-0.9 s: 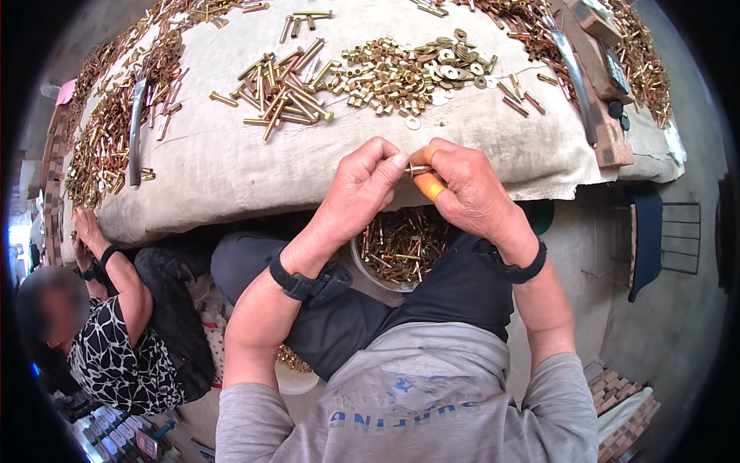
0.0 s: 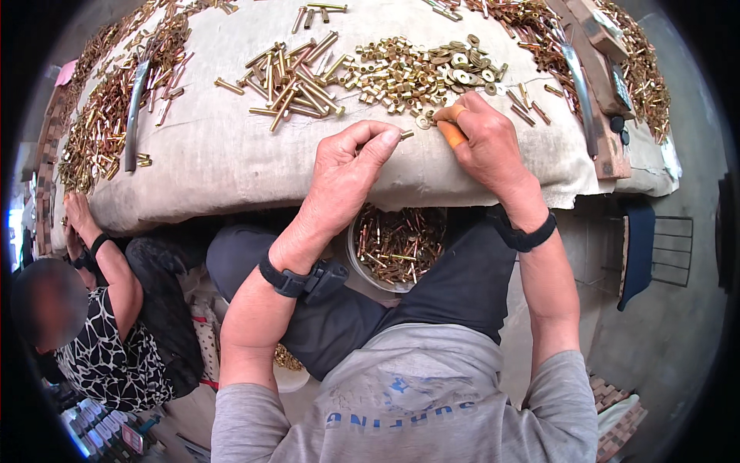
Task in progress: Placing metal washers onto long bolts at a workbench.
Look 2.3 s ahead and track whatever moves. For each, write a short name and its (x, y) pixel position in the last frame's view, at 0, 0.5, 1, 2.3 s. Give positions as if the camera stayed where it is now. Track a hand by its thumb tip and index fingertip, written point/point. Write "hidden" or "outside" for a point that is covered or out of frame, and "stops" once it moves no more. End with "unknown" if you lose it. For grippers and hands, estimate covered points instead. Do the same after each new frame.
long brass bolt: (401, 137) (407, 138) (413, 153) hidden
small brass nut: hidden (441, 124) (433, 151) hidden
left hand: (395, 135)/(403, 137) (404, 144)/(407, 147) (413, 155)/(410, 159) (417, 167)/(416, 157)
right hand: (445, 123)/(443, 113) (441, 129)/(440, 119) (441, 160)/(441, 146) (456, 145)/(403, 149)

